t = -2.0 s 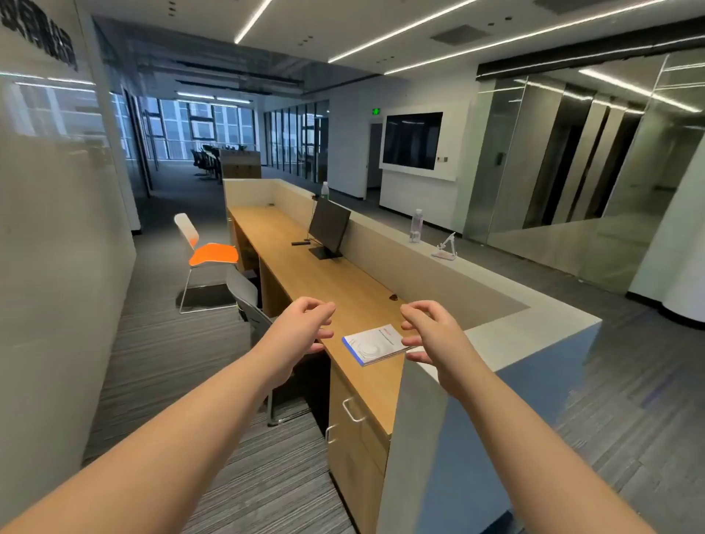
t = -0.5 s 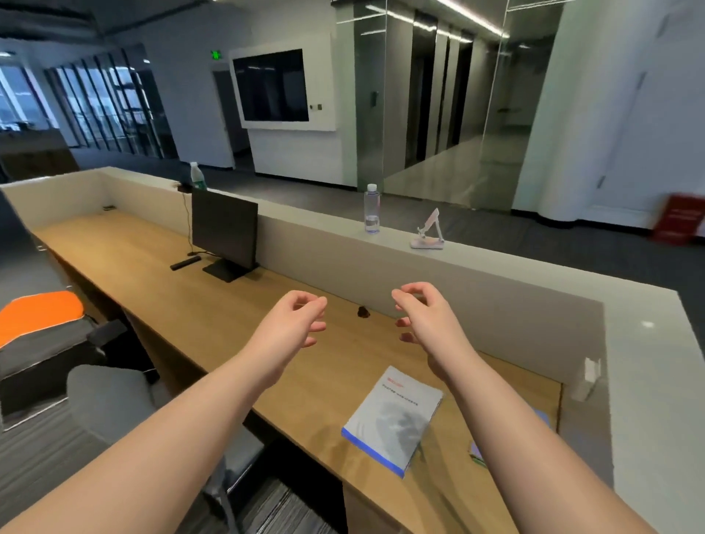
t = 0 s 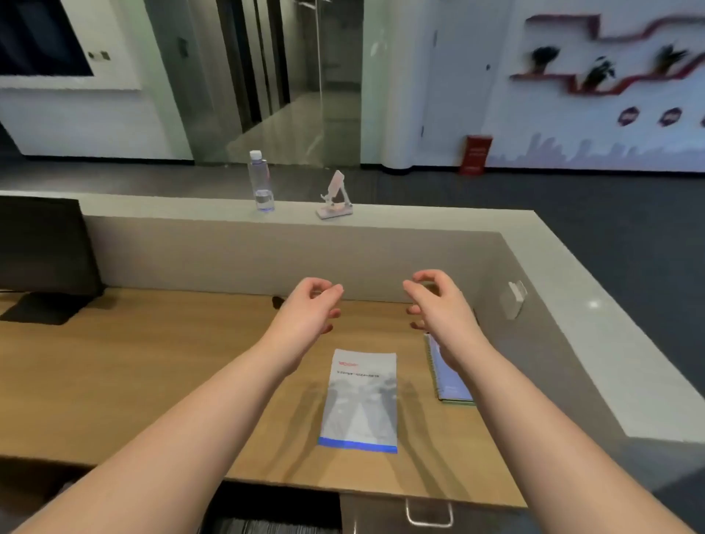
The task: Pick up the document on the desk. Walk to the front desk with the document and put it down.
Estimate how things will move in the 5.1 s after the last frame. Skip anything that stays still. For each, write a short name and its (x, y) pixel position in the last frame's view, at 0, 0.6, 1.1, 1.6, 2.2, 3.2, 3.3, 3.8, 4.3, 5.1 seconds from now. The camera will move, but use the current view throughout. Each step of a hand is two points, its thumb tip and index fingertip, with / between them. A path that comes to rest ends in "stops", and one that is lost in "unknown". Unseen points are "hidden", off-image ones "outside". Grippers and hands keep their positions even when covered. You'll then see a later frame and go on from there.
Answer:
white booklet with blue stripe: (361, 399) (361, 399) (361, 399) (362, 397) (360, 397) (340, 286) (337, 280) (469, 305) outside outside
left hand: (337, 284)/(335, 288) (325, 353)/(321, 356) (333, 392)/(328, 391) (332, 409)/(326, 401) (334, 397)/(329, 387) (302, 273)/(296, 269) (295, 262)/(291, 261) (425, 276)/(414, 273) outside outside
right hand: (407, 281)/(409, 278) (385, 361)/(390, 353) (386, 398)/(393, 390) (380, 401)/(390, 384) (379, 406)/(388, 387) (374, 280)/(370, 273) (373, 274)/(369, 265) (528, 303)/(520, 294) outside outside

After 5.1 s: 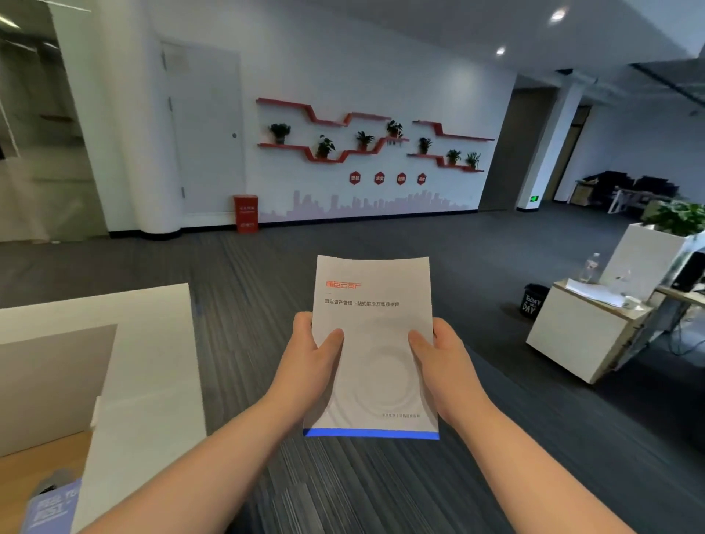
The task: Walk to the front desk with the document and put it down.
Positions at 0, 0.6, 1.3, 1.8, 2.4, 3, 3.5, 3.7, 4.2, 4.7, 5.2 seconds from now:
white booklet with blue stripe: (372, 345) (397, 255) (300, 204) (237, 188) (107, 187) outside outside outside outside outside outside
left hand: (338, 327)/(330, 320) (378, 247)/(373, 243) (284, 199)/(280, 198) (223, 184)/(220, 182) (95, 180)/(92, 178) outside outside outside outside outside/(5, 321) outside/(17, 326)
right hand: (412, 330)/(405, 324) (419, 246)/(415, 244) (314, 196)/(312, 194) (248, 182)/(246, 181) (111, 176)/(108, 174) outside outside outside outside outside outside

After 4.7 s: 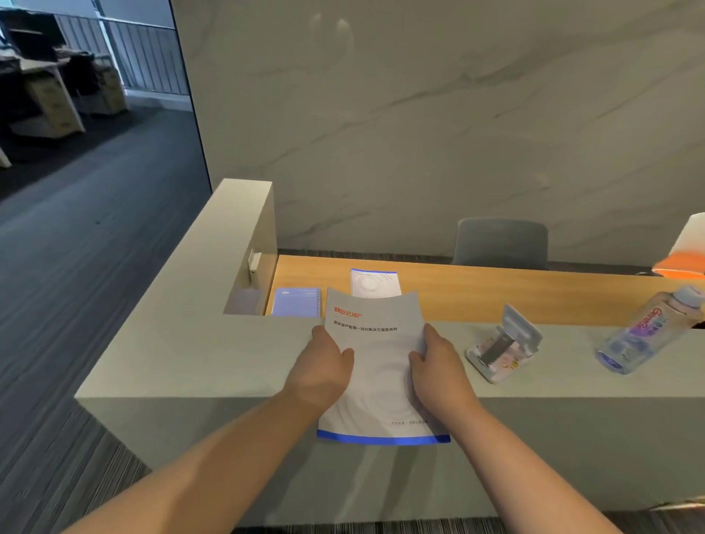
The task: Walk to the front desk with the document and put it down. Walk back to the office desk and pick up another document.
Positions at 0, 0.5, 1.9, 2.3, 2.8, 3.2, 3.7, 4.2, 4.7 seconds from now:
left hand: (346, 346)/(329, 342) (353, 355)/(321, 347) (315, 301)/(310, 297) (118, 278)/(121, 273) outside outside (14, 80)/(20, 80) (92, 65)/(98, 68) (208, 65)/(208, 65)
right hand: (419, 354)/(413, 342) (417, 362)/(429, 337) (369, 305)/(374, 278) (194, 269)/(208, 243) (6, 199)/(40, 179) (38, 145)/(57, 131) (56, 100)/(71, 91) (112, 76)/(124, 69) (220, 73)/(229, 69)

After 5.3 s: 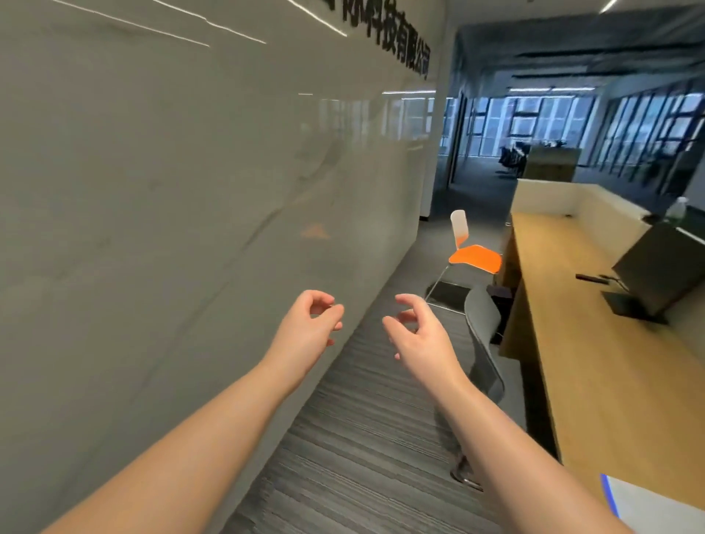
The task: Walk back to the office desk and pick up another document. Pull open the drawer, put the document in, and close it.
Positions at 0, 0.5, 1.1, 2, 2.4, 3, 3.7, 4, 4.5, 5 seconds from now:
white booklet with blue stripe: (655, 513) (655, 513) (655, 513) (655, 513) (655, 513) (680, 533) outside outside (682, 494) (608, 461)
left hand: (338, 307)/(335, 305) (481, 258)/(481, 256) (650, 267)/(653, 267) (689, 401)/(692, 401) (699, 470)/(697, 468) (680, 507)/(675, 501) (679, 517)/(675, 512) (682, 515)/(685, 506) (677, 474)/(688, 466) (615, 443)/(618, 432)
right hand: (386, 318)/(392, 297) (517, 273)/(530, 263) (688, 300)/outside outside outside outside outside outside (685, 508)/outside (603, 485)/(636, 504)

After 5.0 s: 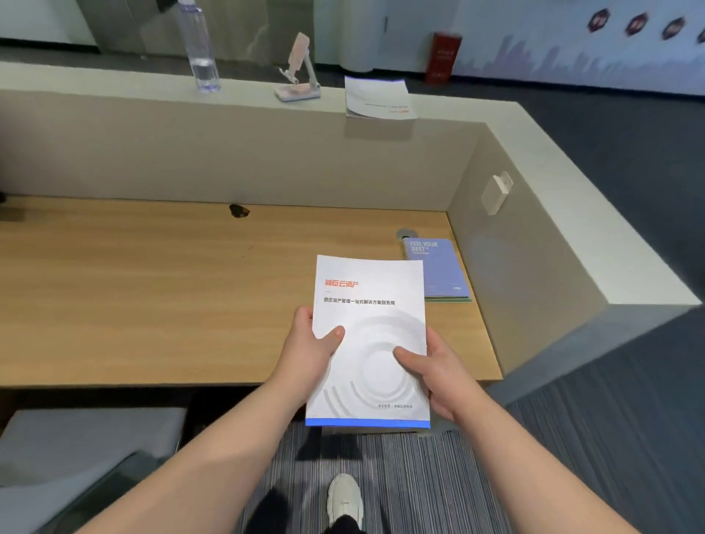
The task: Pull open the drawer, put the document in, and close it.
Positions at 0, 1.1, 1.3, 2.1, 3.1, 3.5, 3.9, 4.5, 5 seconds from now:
white booklet with blue stripe: (369, 340) (457, 424) (458, 423) (477, 419) (477, 436) (472, 441) (468, 443) (442, 463) (415, 454)
wooden drawer with metal handle: (393, 385) (393, 385) (393, 385) (405, 396) (396, 436) (392, 455) (395, 464) (431, 452) (431, 452)
left hand: (339, 325)/(325, 318) (395, 437)/(393, 407) (397, 430)/(401, 394) (374, 430)/(399, 392) (381, 530)/(404, 470) outside/(411, 497) outside/(424, 509) (415, 442)/(401, 440) (394, 434)/(375, 425)
right hand: (394, 353)/(396, 328) (484, 435)/(481, 407) (484, 433)/(479, 405) (502, 427)/(495, 402) (502, 445)/(495, 417) (497, 451)/(490, 424) (492, 452)/(485, 423) (465, 468)/(457, 442) (433, 452)/(436, 441)

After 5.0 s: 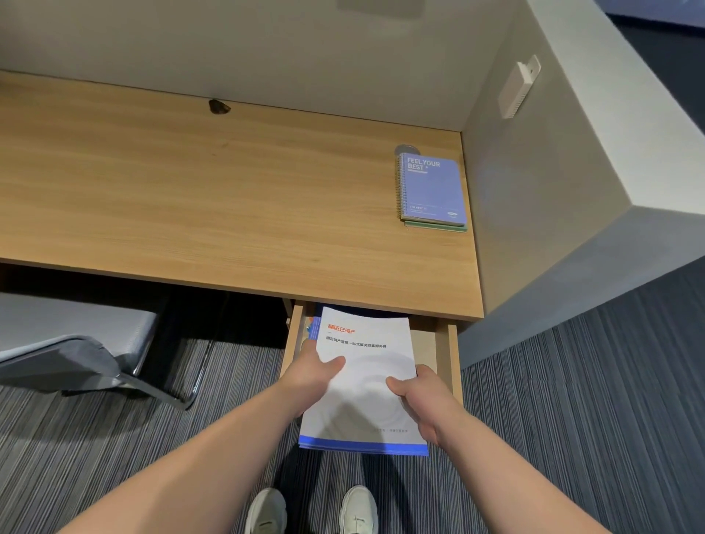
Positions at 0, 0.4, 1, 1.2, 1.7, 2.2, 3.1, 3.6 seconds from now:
white booklet with blue stripe: (365, 381) (365, 363) (362, 357) (364, 356) (368, 353) (368, 353) (368, 353) hidden
wooden drawer with metal handle: (372, 369) (372, 369) (372, 369) (372, 369) (372, 369) (379, 386) (377, 328) (378, 315)
left hand: (342, 356)/(326, 345) (343, 341)/(332, 324) (330, 361)/(333, 328) (334, 370)/(333, 334) (310, 386)/(294, 383) (243, 393)/(276, 395) (296, 328)/(294, 333) (279, 272)/(288, 298)
right hand: (386, 382)/(393, 373) (391, 366)/(392, 353) (393, 370)/(388, 343) (396, 370)/(391, 348) (432, 401)/(450, 385) (505, 418)/(469, 423) (460, 357)/(453, 358) (454, 299)/(450, 315)

